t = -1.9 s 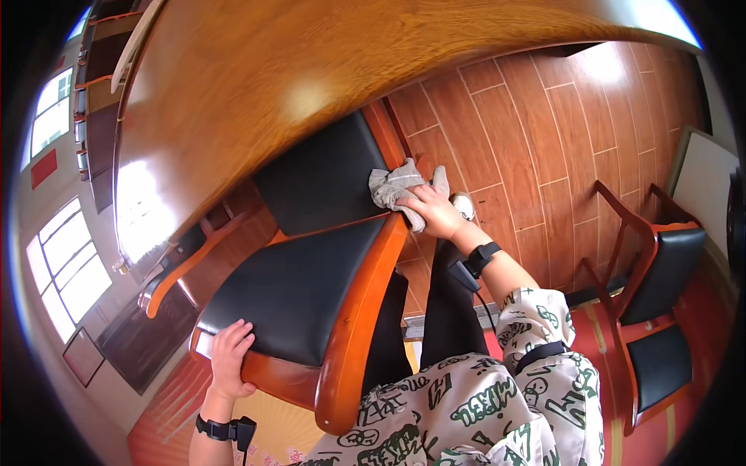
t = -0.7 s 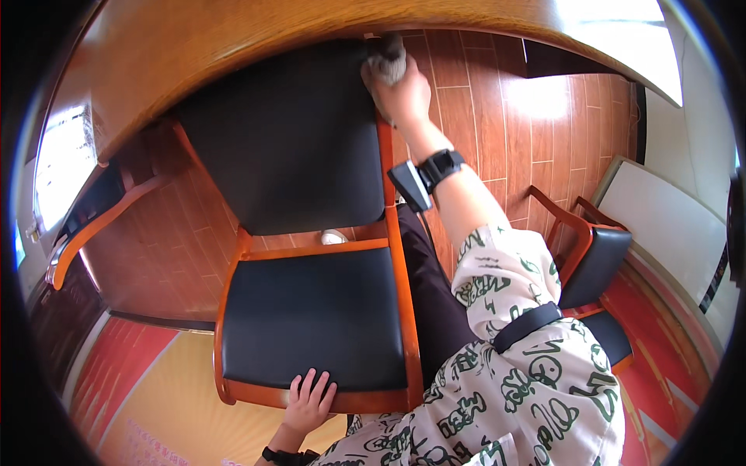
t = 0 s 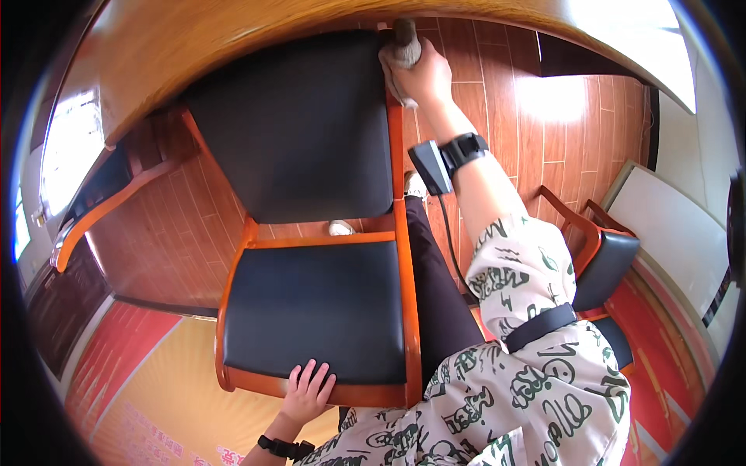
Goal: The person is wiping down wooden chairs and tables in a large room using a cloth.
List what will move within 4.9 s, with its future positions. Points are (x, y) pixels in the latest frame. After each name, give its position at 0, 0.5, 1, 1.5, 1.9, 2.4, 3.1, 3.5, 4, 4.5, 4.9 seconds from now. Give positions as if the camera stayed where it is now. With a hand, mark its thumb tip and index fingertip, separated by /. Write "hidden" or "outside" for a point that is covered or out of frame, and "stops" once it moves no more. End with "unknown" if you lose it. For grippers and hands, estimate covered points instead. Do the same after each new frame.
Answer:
grey cleaning cloth: (403, 56) (421, 215) (314, 294) (214, 361) (220, 356) (214, 340) (235, 305) (249, 221) (241, 307) (245, 208) (184, 142)
left hand: (337, 399)/(331, 376) (344, 404)/(339, 374) (253, 385)/(235, 367) (233, 378)/(210, 374) (233, 397)/(231, 362) (229, 370)/(217, 340) (246, 325)/(253, 312) (261, 235)/(267, 235) (248, 329)/(259, 327) (262, 230)/(268, 228) (203, 156)/(203, 142)
right hand: (386, 56)/(412, 41) (412, 218)/(421, 206) (335, 322)/(310, 308) (232, 381)/(202, 383) (315, 395)/(271, 345) (319, 395)/(282, 343) (344, 395)/(291, 365) (322, 403)/(296, 386) (335, 382)/(297, 387) (335, 413)/(318, 391) (325, 409)/(306, 388)

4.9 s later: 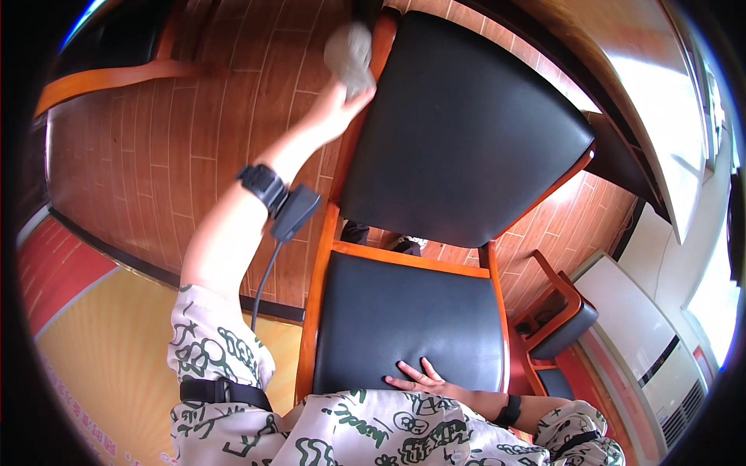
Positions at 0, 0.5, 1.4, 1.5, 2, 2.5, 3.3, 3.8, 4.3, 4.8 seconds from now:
grey cleaning cloth: (350, 58) (328, 113) (402, 51) (389, 72) (362, 227) (496, 154) (530, 200) (502, 226) (477, 133) (507, 165)
left hand: (373, 93)/(368, 76) (348, 145)/(343, 138) (416, 129)/(410, 105) (396, 162)/(392, 140) (319, 305)/(318, 257) (318, 310)/(313, 268) (314, 308)/(316, 269) (309, 309)/(311, 267) (307, 302)/(311, 264) (302, 299)/(304, 264)
right hand: (411, 415)/(386, 395) (408, 414)/(382, 398) (443, 282)/(440, 258) (481, 215)/(501, 177) (391, 228)/(377, 223) (519, 116)/(524, 84) (549, 206)/(560, 182) (523, 228)/(528, 207) (418, 95)/(417, 85) (545, 140)/(571, 121)

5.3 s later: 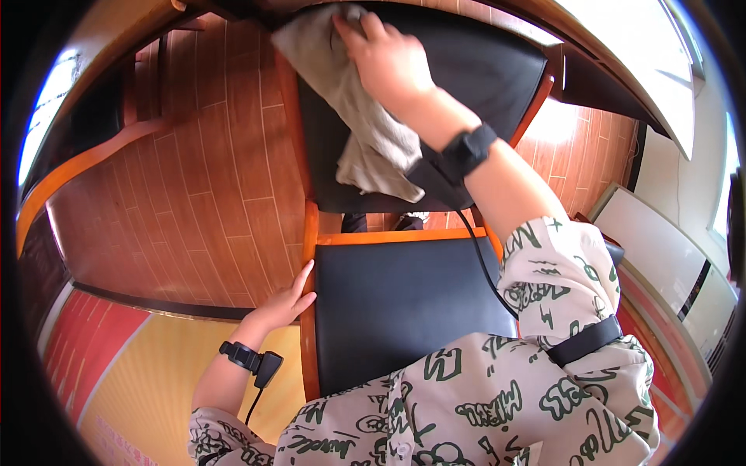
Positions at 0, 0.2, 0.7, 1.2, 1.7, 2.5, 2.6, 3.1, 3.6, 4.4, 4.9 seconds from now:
grey cleaning cloth: (356, 111) (363, 150) (419, 105) (407, 89) (429, 92) (430, 157) (463, 172) (458, 80) (411, 198) (460, 203) (373, 211)
left hand: (316, 295)/(311, 262) (316, 296)/(312, 263) (316, 298)/(311, 263) (316, 296)/(312, 263) (321, 300)/(315, 261) (348, 343)/(362, 287) unknown
right hand: (358, 54)/(341, 19) (379, 124)/(350, 103) (430, 73)/(397, 41) (427, 130)/(379, 85) (433, 37)/outside (477, 158)/(442, 141) (502, 169)/(475, 158) (494, 87)/(481, 56) (424, 186)/(410, 188) (485, 200)/(474, 199) (409, 209)/(405, 209)

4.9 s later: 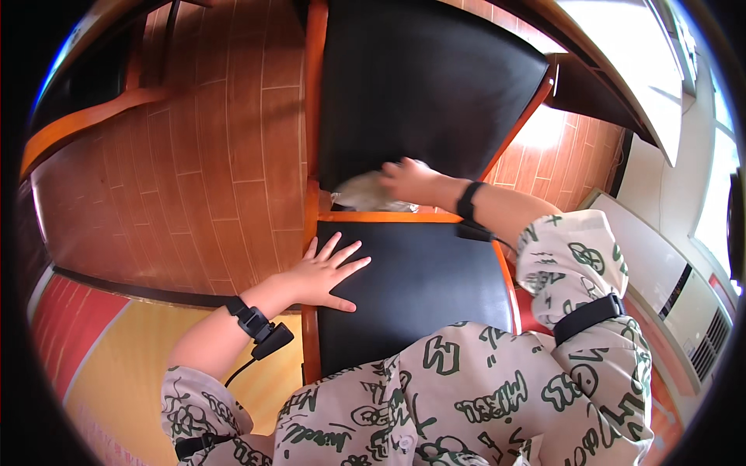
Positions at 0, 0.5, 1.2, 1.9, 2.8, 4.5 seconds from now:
grey cleaning cloth: (373, 192) (318, 175) (376, 159) (552, 91) outside (537, 84)
right hand: (409, 192)/(404, 192) (336, 159)/(327, 156) (398, 145)/(382, 139) (574, 112)/(578, 90) outside (509, 119)/(516, 96)

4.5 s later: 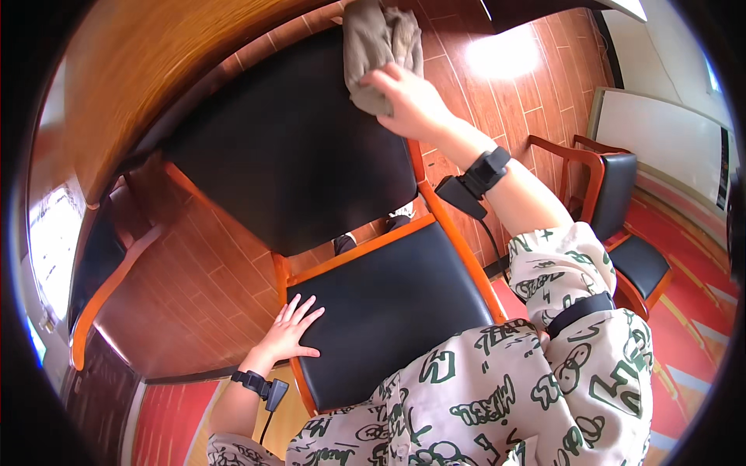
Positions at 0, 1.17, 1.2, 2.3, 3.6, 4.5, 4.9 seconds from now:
grey cleaning cloth: (380, 52) (302, 222) (314, 216) (344, 183) (444, 166) (486, 227) (460, 202)
right hand: (382, 109)/(365, 85) (314, 202)/(284, 207) (330, 192)/(294, 198) (347, 162)/(327, 162) (465, 155)/(457, 153) (502, 220)/(480, 208) (497, 234)/(476, 208)

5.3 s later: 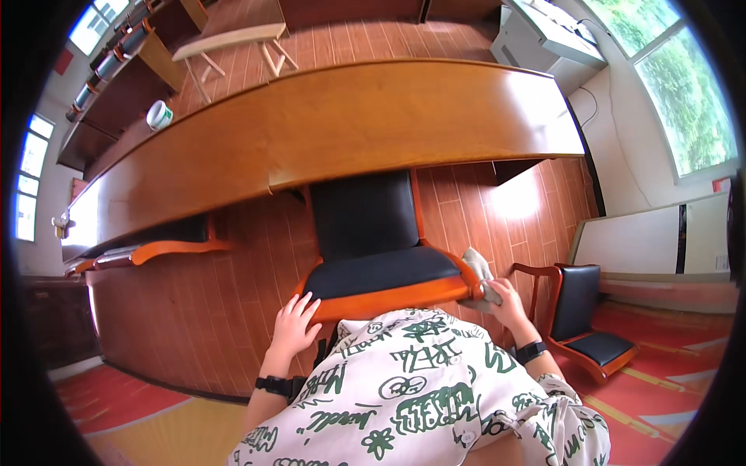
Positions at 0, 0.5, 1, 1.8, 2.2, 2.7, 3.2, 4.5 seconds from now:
grey cleaning cloth: (480, 280) (513, 244) (445, 94) (445, 94) (445, 94) (445, 94) (445, 94) (473, 176)
wooden chair with black padding: (371, 250) (371, 250) (371, 250) (383, 248) (398, 270) (384, 207) (381, 202) (382, 208)
left hand: (320, 327)/(318, 302) (318, 286)/(312, 260) (309, 292)/(292, 260) (293, 283)/(284, 260) (289, 318)/(279, 295) (246, 188)/(228, 178) (266, 145)/(252, 137) (304, 172)/(299, 142)
right hand: (494, 304)/(488, 283) (538, 244)/(523, 225) (500, 168)/(485, 147) (461, 253)/(461, 227) (491, 269)/(487, 242) (443, 128)/(449, 112) (463, 146)/(466, 141) (471, 198)/(471, 182)

